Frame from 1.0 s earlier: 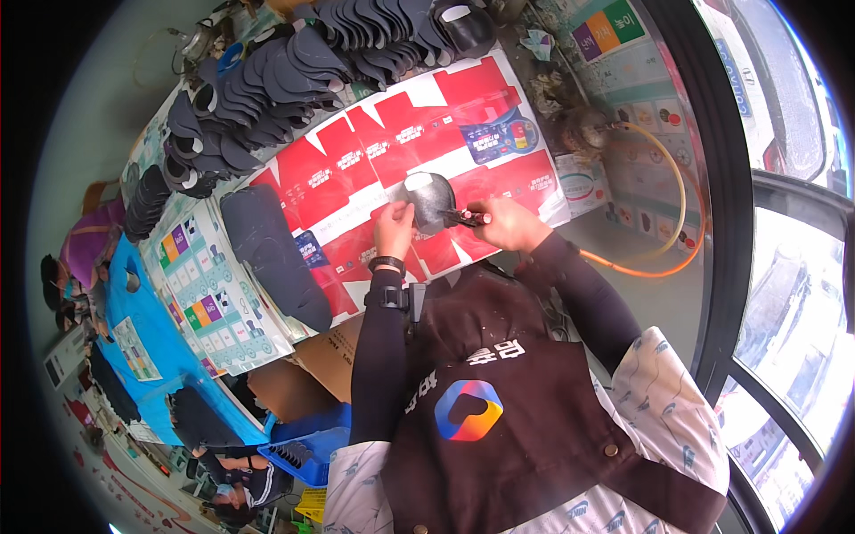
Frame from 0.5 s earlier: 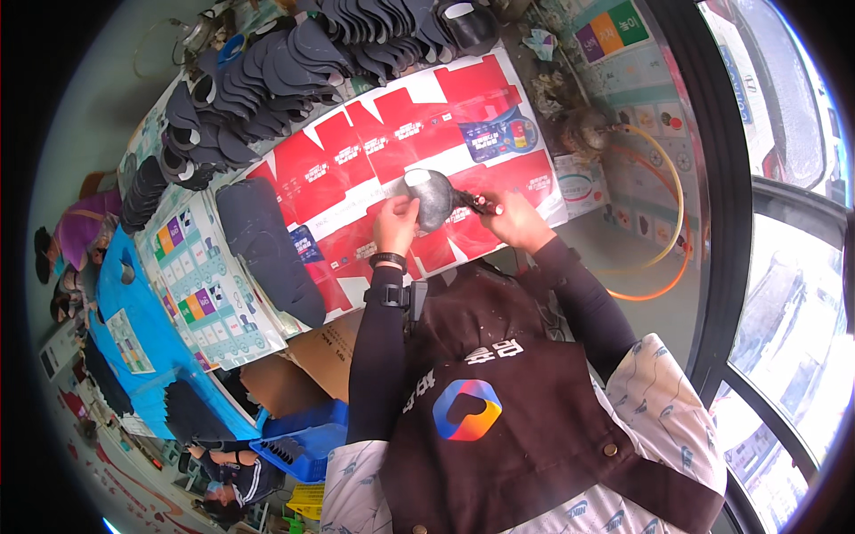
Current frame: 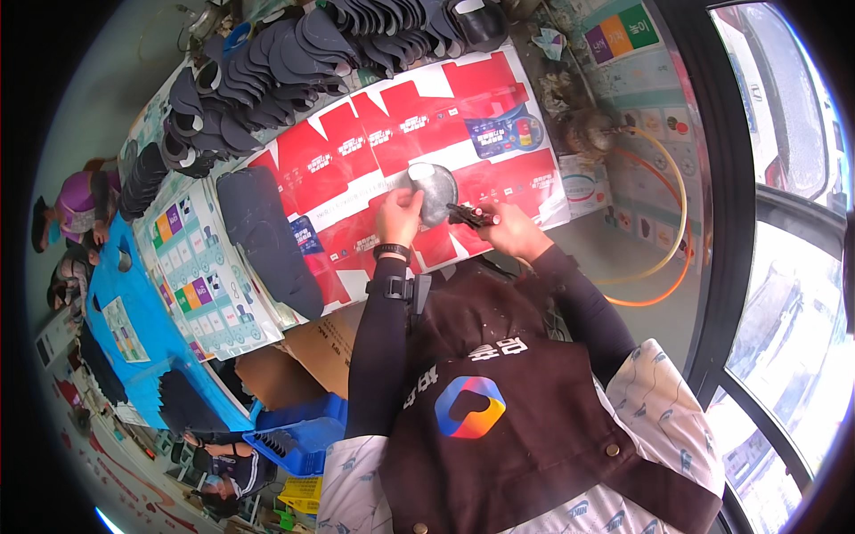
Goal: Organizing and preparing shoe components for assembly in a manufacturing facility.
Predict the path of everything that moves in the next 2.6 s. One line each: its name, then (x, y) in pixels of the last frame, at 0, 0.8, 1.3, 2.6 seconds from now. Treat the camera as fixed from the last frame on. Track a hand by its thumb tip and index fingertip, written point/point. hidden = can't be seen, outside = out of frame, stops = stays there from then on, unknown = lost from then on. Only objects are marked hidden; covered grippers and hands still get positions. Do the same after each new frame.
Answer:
black glue spray gun with hoses: (472, 216) (457, 185) (454, 190) (473, 204)
left hand: (416, 194)/(406, 192) (355, 216)/(356, 216) (358, 216)/(360, 213) (402, 196)/(398, 200)
right hand: (480, 227)/(476, 216) (462, 202)/(456, 194) (463, 203)/(455, 196) (488, 214)/(476, 201)

